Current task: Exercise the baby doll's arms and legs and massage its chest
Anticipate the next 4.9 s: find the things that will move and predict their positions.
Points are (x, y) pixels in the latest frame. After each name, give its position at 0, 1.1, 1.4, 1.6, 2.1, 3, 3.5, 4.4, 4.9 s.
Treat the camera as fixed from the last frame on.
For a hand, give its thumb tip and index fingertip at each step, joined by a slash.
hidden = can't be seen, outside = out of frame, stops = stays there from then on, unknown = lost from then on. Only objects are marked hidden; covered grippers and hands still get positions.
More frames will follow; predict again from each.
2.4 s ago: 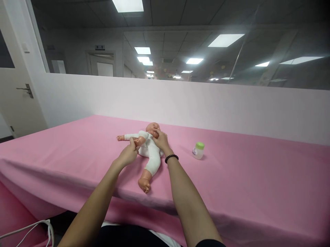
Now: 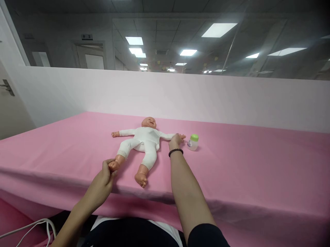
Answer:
left hand: (115, 170)/(115, 163) (123, 151)/(119, 149) (121, 167)/(119, 165) (120, 155)/(118, 152) (138, 139)/(136, 137) (118, 177)/(120, 169) (126, 134)/(120, 131) (132, 126)/(132, 122) (138, 129)/(139, 125)

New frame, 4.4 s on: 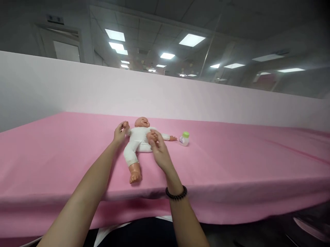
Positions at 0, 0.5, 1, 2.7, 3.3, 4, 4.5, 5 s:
left hand: (127, 127)/(126, 122) (134, 130)/(135, 126) (125, 126)/(121, 123) (138, 133)/(139, 130) (124, 125)/(122, 123) (129, 128)/(128, 124) (127, 127)/(126, 123) (134, 131)/(135, 127)
right hand: (149, 140)/(149, 132) (140, 147)/(139, 141) (156, 175)/(152, 164) (141, 153)/(140, 146) (156, 173)/(153, 164) (153, 161)/(150, 153) (158, 163)/(154, 154) (151, 148)/(150, 141)

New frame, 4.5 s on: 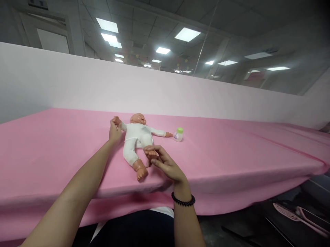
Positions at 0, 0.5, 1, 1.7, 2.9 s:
left hand: (120, 124)/(119, 119) (128, 128)/(129, 123) (115, 123)/(113, 121) (129, 128)/(130, 124) (124, 125)/(124, 121)
right hand: (151, 159)/(147, 150) (144, 145)/(143, 138) (155, 178)/(149, 166) (147, 151)/(146, 144) (156, 154)/(153, 146)

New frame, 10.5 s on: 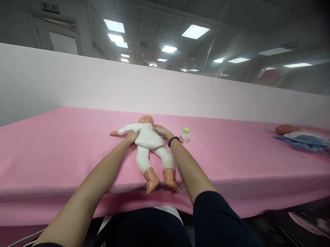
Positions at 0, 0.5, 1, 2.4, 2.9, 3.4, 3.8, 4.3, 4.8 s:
right hand: (151, 128)/(150, 129) (151, 128)/(150, 127) (149, 129)/(147, 130) (149, 138)/(150, 138) (149, 140)/(150, 140) (152, 143)/(151, 141) (152, 145)/(151, 144) (153, 143)/(151, 142) (151, 140)/(149, 140)

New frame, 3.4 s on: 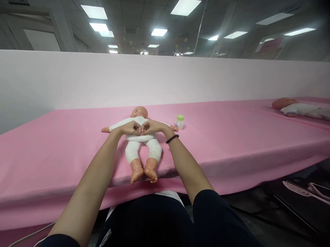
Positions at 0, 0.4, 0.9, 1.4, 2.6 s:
left hand: (139, 135)/(138, 133) (141, 137)/(139, 136) (140, 135)/(139, 135) (141, 132)/(138, 132) (139, 123)/(139, 125)
right hand: (145, 134)/(144, 133) (145, 137)/(144, 136) (146, 135)/(143, 134) (144, 131)/(142, 132) (143, 122)/(142, 124)

